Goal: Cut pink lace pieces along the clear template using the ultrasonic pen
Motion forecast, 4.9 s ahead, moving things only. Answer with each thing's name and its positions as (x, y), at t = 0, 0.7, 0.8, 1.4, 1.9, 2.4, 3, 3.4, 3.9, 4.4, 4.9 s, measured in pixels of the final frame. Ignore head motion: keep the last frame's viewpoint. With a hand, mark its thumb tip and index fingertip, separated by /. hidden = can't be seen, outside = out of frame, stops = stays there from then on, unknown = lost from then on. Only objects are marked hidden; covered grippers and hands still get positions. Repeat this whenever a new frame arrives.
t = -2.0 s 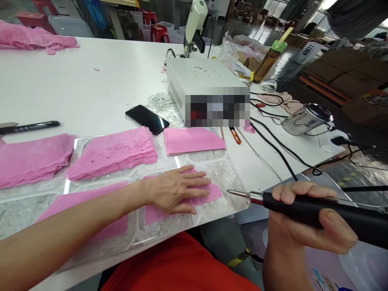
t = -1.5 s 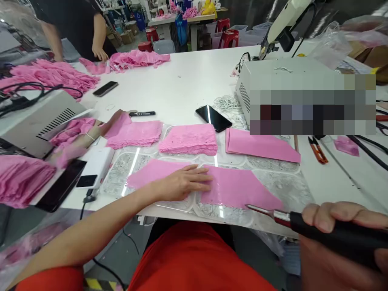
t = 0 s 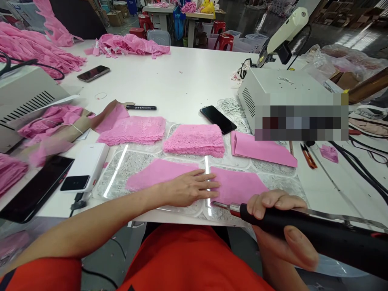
black ultrasonic cutting pen: (314, 230) (308, 229) (302, 227) (285, 221) (280, 217) (275, 215) (230, 193) (158, 198) (141, 197) (141, 196) (137, 195)
left hand: (202, 194)/(217, 196) (191, 185)/(207, 184) (183, 191)/(197, 188) (180, 206)/(193, 187) (180, 209)/(193, 187) (181, 209)/(193, 188) (129, 182)/(149, 178) (116, 188)/(143, 182) (118, 192)/(141, 184) (116, 192)/(137, 186) (115, 193)/(135, 187)
right hand: (290, 226)/(283, 210) (290, 229)/(281, 208) (283, 226)/(274, 206) (265, 221)/(256, 202) (259, 217)/(252, 199) (251, 214)/(246, 203) (223, 191)/(224, 174) (144, 195)/(147, 176) (125, 194)/(125, 180) (123, 195)/(126, 181) (121, 193)/(123, 180)

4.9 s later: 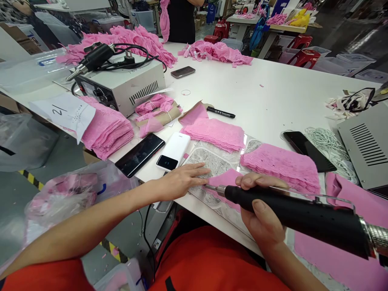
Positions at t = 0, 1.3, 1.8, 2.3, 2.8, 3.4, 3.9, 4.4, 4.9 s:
black ultrasonic cutting pen: (300, 215) (335, 225) (309, 213) (295, 207) (310, 209) outside outside outside outside
left hand: (191, 180)/(208, 183) (183, 187)/(207, 188) (184, 189)/(204, 189) (185, 190)/(204, 190) (181, 188)/(205, 188) (245, 204)/(262, 204) (256, 214)/(269, 208) (259, 215)/(270, 209) (260, 217)/(269, 209)
right hand: (254, 198)/(259, 185) (289, 209)/(293, 196) (261, 197)/(266, 186) (251, 194)/(256, 184) (265, 192)/(269, 183) outside outside outside outside

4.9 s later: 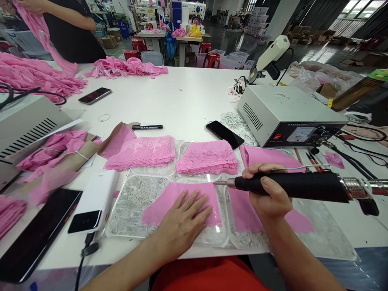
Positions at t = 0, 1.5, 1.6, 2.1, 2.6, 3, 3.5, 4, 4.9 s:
black ultrasonic cutting pen: (298, 184) (217, 180) (215, 180) (210, 179) (208, 183) (205, 184) (197, 192) (187, 203) (173, 214)
left hand: (205, 223)/(212, 209) (180, 221)/(179, 204) (177, 223)/(176, 206) (169, 226)/(171, 210) (156, 235)/(161, 218) (151, 241)/(156, 224) (147, 247)/(153, 230) stops
right hand: (263, 180)/(264, 172) (190, 178)/(192, 171) (189, 178)/(190, 171) (185, 177)/(188, 172) (185, 182)/(186, 175) (181, 184)/(184, 179) (175, 192)/(178, 186) (167, 202)/(168, 194) (151, 214)/(152, 205)

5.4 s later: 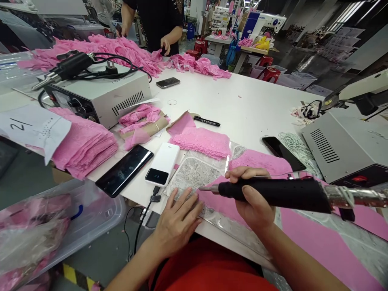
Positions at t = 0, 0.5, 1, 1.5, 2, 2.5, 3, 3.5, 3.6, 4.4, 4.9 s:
black ultrasonic cutting pen: (279, 193) outside outside (348, 190) (350, 189) (375, 196) outside outside outside outside outside
left hand: (198, 216)/(206, 204) (228, 220)/(239, 215) (227, 201)/(234, 191) (226, 204)/(232, 194) (226, 203)/(233, 195) (227, 203)/(233, 195) (228, 203)/(234, 195) (228, 202)/(234, 195) (228, 203)/(234, 196) (262, 239)/(273, 234) (265, 243)/(273, 236)
right hand: (248, 186)/(250, 180) outside (343, 189)/(343, 186) (302, 177)/(305, 174) (305, 177)/(308, 174) (321, 182)/(323, 179) (342, 186)/(346, 183) (339, 186)/(343, 185) (351, 191)/(354, 187) (371, 209)/(372, 205) outside

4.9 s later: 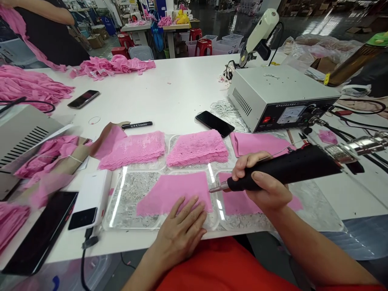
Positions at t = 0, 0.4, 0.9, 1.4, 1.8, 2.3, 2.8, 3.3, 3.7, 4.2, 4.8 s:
black ultrasonic cutting pen: (288, 168) (284, 174) (320, 156) (307, 154) (302, 154) (311, 158) (309, 158) (316, 164) (336, 161) (375, 160) (350, 159)
left hand: (203, 226)/(208, 215) (203, 227)/(209, 215) (216, 224)/(223, 211) (231, 217)/(234, 201) (233, 217)/(234, 200) (230, 221)/(232, 207) (230, 223)/(232, 208) (232, 227)/(233, 212) (231, 224)/(234, 210) (227, 199)/(232, 186) (226, 199)/(232, 187)
right hand: (253, 172)/(251, 168) (248, 179)/(247, 175) (279, 158)/(278, 153) (270, 156)/(270, 150) (266, 155)/(266, 151) (275, 164)/(272, 158) (273, 165)/(270, 160) (282, 176)/(274, 168) (296, 168)/(289, 162) (317, 159)/(317, 153) (301, 159)/(301, 155)

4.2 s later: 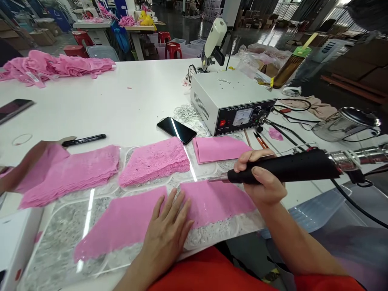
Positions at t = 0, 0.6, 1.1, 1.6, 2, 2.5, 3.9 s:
black ultrasonic cutting pen: (291, 167) (274, 169) (275, 168) (304, 162) (298, 167) (291, 166) (348, 179)
right hand: (253, 169)/(253, 162) (239, 171)/(240, 166) (241, 171)/(241, 165) (265, 163)/(267, 158) (261, 167)/(262, 161) (258, 167)/(259, 161) (300, 174)/(301, 168)

